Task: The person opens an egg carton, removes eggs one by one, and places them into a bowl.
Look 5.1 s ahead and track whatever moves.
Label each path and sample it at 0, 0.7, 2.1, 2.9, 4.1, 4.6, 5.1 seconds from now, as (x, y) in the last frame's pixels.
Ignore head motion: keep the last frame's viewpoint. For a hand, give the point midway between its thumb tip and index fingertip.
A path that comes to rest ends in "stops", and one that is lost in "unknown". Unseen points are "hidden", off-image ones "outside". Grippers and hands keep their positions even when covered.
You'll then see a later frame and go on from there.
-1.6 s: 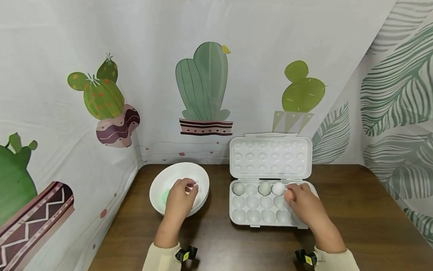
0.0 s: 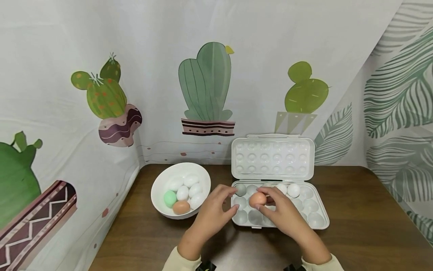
brown egg: (257, 200) (250, 205) (245, 206) (228, 194) (205, 189) (197, 194) (195, 198)
left hand: (234, 198) (242, 205) (243, 205) (226, 194) (202, 187) (193, 193) (191, 197)
right hand: (251, 197) (243, 202) (238, 203) (256, 191) (279, 184) (282, 184) (284, 185)

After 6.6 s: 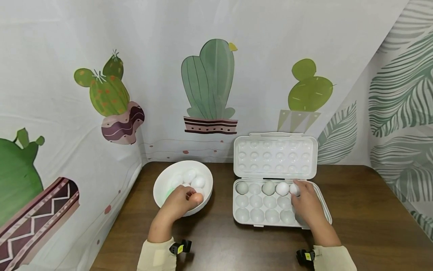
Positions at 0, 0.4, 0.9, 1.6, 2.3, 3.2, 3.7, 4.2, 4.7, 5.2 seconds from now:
white egg: (294, 188) (294, 188) (294, 189) (295, 189) (295, 189) (296, 185) (293, 182) (288, 182) (282, 185) (274, 187)
left hand: (194, 198) (194, 198) (194, 199) (193, 199) (192, 198) (195, 185) (200, 185) (205, 186) (210, 187) (216, 189)
right hand: (289, 186) (290, 186) (291, 187) (290, 187) (290, 187) (291, 183) (288, 180) (283, 181) (276, 183) (268, 185)

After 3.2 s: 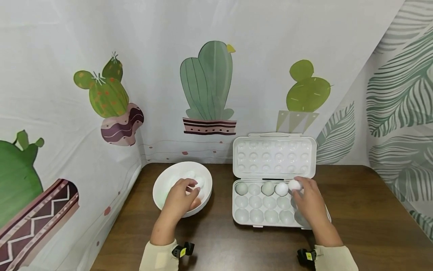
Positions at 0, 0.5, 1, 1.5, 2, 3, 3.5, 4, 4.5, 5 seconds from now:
white egg: (295, 185) (292, 182) (287, 183) (281, 185) (273, 188) (257, 196) (253, 199) (249, 201) (246, 204) (243, 206)
left hand: (194, 186) (200, 186) (204, 186) (210, 187) (215, 190) (226, 196) (230, 199) (234, 202) (238, 204) (239, 204)
right hand: (290, 183) (287, 181) (282, 181) (275, 183) (267, 186) (252, 193) (247, 197) (244, 200) (241, 202) (237, 203)

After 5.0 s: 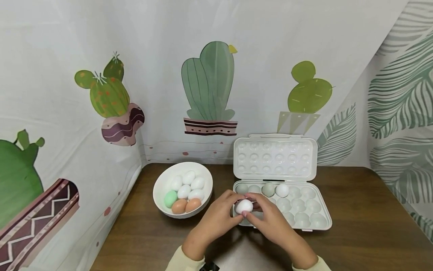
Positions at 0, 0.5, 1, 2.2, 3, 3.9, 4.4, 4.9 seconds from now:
white egg: (244, 207) (243, 206) (235, 198) (215, 186) (204, 183) (203, 188) stops
left hand: (240, 205) (240, 205) (232, 198) (212, 185) (199, 182) (198, 187) stops
right hand: (238, 204) (239, 203) (247, 196) (267, 187) (273, 187) (275, 189) stops

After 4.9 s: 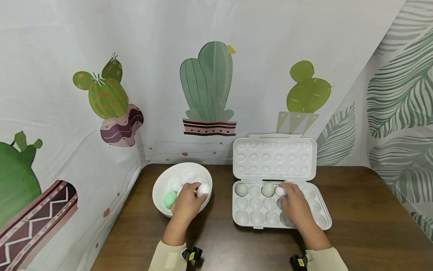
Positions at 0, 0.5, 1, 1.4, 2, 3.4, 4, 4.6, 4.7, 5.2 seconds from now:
white egg: (280, 190) (280, 191) (280, 191) (281, 191) (282, 191) (276, 186) (269, 189) (259, 193) (257, 194) (252, 198)
left hand: (200, 190) (200, 188) (200, 188) (200, 189) (196, 186) (206, 181) (220, 187) (229, 193) (230, 194) (236, 197)
right hand: (276, 190) (276, 189) (276, 190) (277, 189) (278, 188) (272, 186) (265, 186) (256, 190) (254, 192) (248, 196)

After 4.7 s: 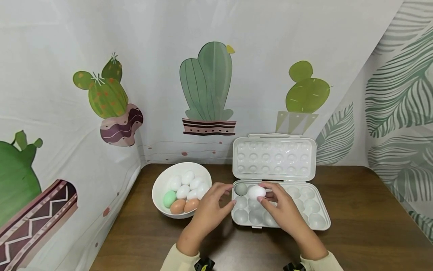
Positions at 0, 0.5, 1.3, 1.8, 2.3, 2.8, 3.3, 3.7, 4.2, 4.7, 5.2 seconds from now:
white egg: (256, 193) (251, 198) (247, 201) (244, 203) (239, 199) (230, 193) (217, 185) (209, 183) (200, 180) (194, 181) (193, 181)
left hand: (230, 193) (235, 197) (240, 201) (242, 202) (237, 199) (228, 192) (215, 184) (207, 181) (198, 178) (191, 179) (190, 179)
right hand: (253, 191) (248, 195) (243, 199) (241, 202) (241, 199) (243, 198) (249, 188) (253, 183) (259, 181) stops

